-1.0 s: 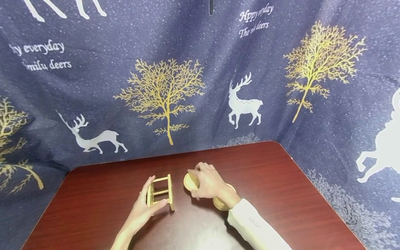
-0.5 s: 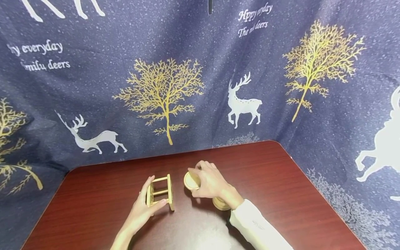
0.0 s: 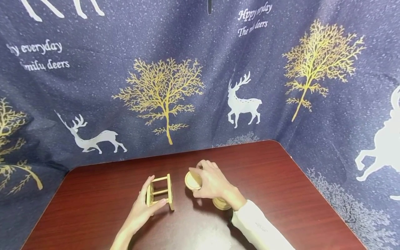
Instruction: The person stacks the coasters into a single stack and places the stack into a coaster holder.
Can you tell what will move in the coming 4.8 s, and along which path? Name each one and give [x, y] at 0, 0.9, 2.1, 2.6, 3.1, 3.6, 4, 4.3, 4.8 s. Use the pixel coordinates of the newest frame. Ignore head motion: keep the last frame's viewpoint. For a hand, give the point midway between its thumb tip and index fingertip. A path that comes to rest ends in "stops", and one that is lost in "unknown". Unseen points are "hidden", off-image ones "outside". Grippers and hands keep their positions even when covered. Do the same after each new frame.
round bamboo coaster: [194, 181] [199, 181] [207, 182] [212, 184] [218, 187] [221, 189] [222, 190] stops
right hand: [190, 181] [195, 182] [204, 182] [209, 184] [214, 188] [218, 190] [219, 193] stops

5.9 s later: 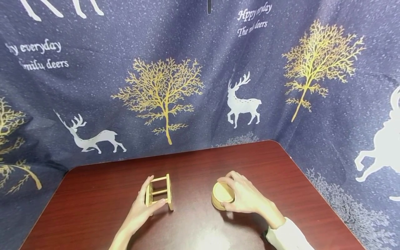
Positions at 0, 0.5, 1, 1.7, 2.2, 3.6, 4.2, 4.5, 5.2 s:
left hand: [157, 189] [157, 189] [157, 189] [157, 188] [156, 187] [171, 182] [191, 187] [203, 192] [216, 196]
right hand: [220, 193] [219, 193] [220, 196] [226, 200] stops

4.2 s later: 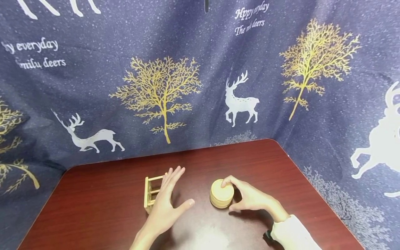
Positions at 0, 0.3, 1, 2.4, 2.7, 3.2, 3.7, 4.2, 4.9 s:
left hand: [189, 185] [202, 190] [214, 194] [208, 186] stops

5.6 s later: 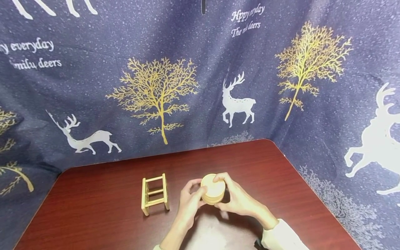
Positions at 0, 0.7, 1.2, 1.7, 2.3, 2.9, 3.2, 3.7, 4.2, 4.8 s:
round bamboo coaster: [212, 185] [209, 181] [205, 177] [203, 177] [201, 179] [197, 181] [193, 183] [184, 183] [175, 184] [163, 183]
stack of bamboo coasters: [212, 189] [210, 186] [209, 181] [210, 180] [209, 181] [205, 183] [202, 183] [193, 183] [184, 183] [172, 182]
left hand: [204, 185] [202, 182] [200, 180] [198, 180] [199, 184] [195, 183] [193, 184] [183, 182] [174, 182] [162, 181]
right hand: [215, 195] [212, 185] [211, 181] [207, 179] [205, 181] [200, 182] [196, 183] [186, 182] [176, 182] [163, 183]

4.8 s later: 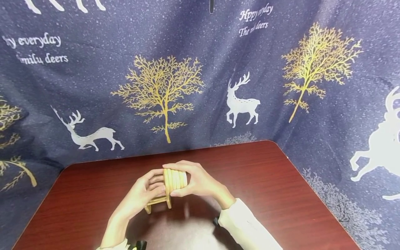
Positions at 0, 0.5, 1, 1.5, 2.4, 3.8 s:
round bamboo coaster: [166, 182] [154, 182] [146, 182] [143, 182] [144, 186] [146, 190]
stack of bamboo coasters: [175, 181] [163, 180] [155, 182] [152, 182] [152, 186] [154, 189]
left hand: [165, 180] [154, 180] [146, 181] [143, 181] [144, 184] [145, 185]
right hand: [166, 182] [154, 182] [147, 182] [144, 182] [143, 186] [146, 190]

